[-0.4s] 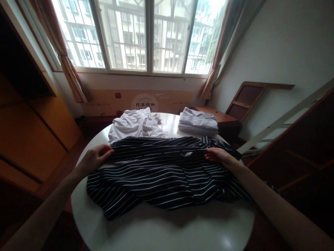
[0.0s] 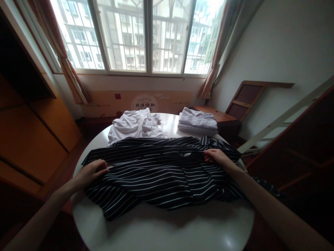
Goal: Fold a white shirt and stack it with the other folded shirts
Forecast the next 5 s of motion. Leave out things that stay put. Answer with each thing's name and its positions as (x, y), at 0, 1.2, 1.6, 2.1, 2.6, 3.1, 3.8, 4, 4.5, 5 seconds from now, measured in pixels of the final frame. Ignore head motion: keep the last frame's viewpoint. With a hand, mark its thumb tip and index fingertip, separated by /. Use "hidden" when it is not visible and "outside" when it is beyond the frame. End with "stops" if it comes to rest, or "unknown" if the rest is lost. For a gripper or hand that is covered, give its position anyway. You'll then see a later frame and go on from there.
black shirt with white stripes: (164, 173) (163, 169) (162, 168) (162, 168) (162, 168) (159, 167) stops
left hand: (110, 170)/(106, 172) (145, 150)/(147, 149) (138, 158)/(138, 156) (127, 153)/(125, 153) (119, 156)/(116, 159) (189, 153)/(183, 152) (185, 158)/(187, 159) (188, 158)/(188, 160) (187, 157)/(187, 154) (187, 153)/(185, 154)
right hand: (202, 152)/(204, 155) (214, 146)/(211, 145) (217, 159)/(219, 160) (216, 159)/(218, 160) (214, 159)/(216, 160) (192, 141)/(191, 142) (194, 154)/(189, 152) (193, 158)/(189, 158) (188, 153)/(192, 160) (189, 155)/(190, 151)

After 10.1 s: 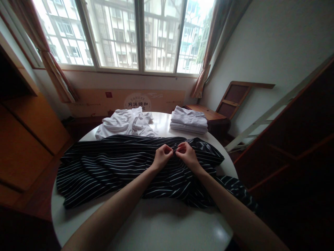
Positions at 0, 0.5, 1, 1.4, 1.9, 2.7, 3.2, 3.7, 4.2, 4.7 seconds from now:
black shirt with white stripes: (149, 166) (149, 166) (149, 167) (148, 166) (148, 166) (148, 166) (154, 170) (153, 172) stops
left hand: (173, 152)/(172, 152) (174, 152)/(174, 152) (173, 152)/(174, 153) (173, 153)/(173, 154) (172, 152)/(172, 153) (171, 152)/(174, 150) (167, 142)/(168, 143) (157, 160)/(156, 161) (159, 156)/(161, 153) (160, 154)/(160, 155)
right hand: (176, 152)/(179, 148) (176, 153)/(178, 149) (177, 153)/(177, 148) (176, 153)/(176, 148) (176, 151)/(177, 147) (176, 152)/(175, 148) (180, 150)/(179, 151) (182, 150)/(183, 152) (165, 159)/(160, 153) (167, 160)/(164, 159)

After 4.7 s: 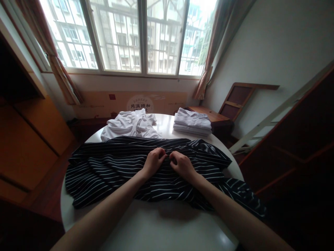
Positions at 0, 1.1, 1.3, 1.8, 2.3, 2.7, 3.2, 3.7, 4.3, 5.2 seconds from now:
left hand: (166, 156)/(165, 157) (168, 157)/(169, 156) (168, 157)/(170, 156) (168, 158)/(170, 158) (168, 158)/(170, 157) (167, 157)/(169, 157) (169, 156)/(170, 156) (168, 158)/(168, 158) (167, 158)/(168, 157) (153, 162)/(155, 161)
right hand: (173, 161)/(170, 161) (174, 159)/(170, 159) (173, 159)/(171, 158) (176, 157)/(175, 154) (174, 157)/(173, 158) stops

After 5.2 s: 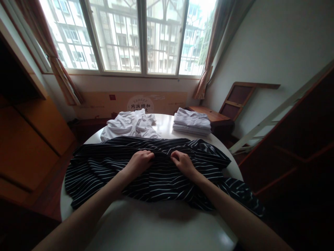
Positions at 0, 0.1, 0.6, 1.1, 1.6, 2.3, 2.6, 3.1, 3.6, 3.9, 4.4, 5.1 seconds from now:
left hand: (151, 162)/(153, 161) (148, 164)/(151, 165) (147, 160)/(148, 161) (145, 158)/(148, 156) (153, 158)/(153, 159) (159, 157)/(160, 158) (159, 155)/(159, 157) (160, 157)/(160, 159) (162, 157)/(162, 159) (162, 158)/(162, 158) (161, 157)/(161, 157) (161, 155)/(158, 158)
right hand: (172, 157)/(171, 158) (172, 157)/(170, 159) (160, 160)/(156, 158) (152, 163)/(149, 162) (155, 163)/(154, 161) (163, 161)/(161, 160) (164, 160)/(161, 158) (165, 159)/(163, 157) (165, 159)/(163, 158) (164, 158)/(163, 159) (165, 156)/(165, 157) (163, 157)/(161, 157)

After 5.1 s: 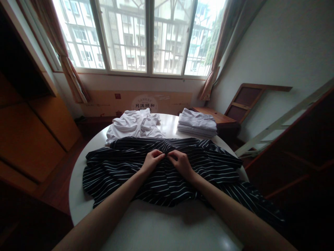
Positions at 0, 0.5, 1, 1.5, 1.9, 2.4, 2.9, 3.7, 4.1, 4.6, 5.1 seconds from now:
left hand: (166, 155)/(163, 157) (165, 156)/(163, 156) (165, 158)/(164, 155) (164, 160)/(163, 156) (155, 160)/(153, 156) (151, 156)/(151, 154) (151, 162)/(154, 159) (156, 157)/(154, 156) (156, 157)/(155, 156) stops
right hand: (168, 156)/(167, 157) (168, 156)/(167, 157) (169, 156)/(168, 157) (170, 156)/(172, 158) (171, 158)/(173, 160) (162, 165)/(159, 163) (167, 162)/(164, 163) (157, 161)/(158, 162) (158, 165)/(155, 164) (158, 158)/(158, 157) (159, 157)/(158, 157)

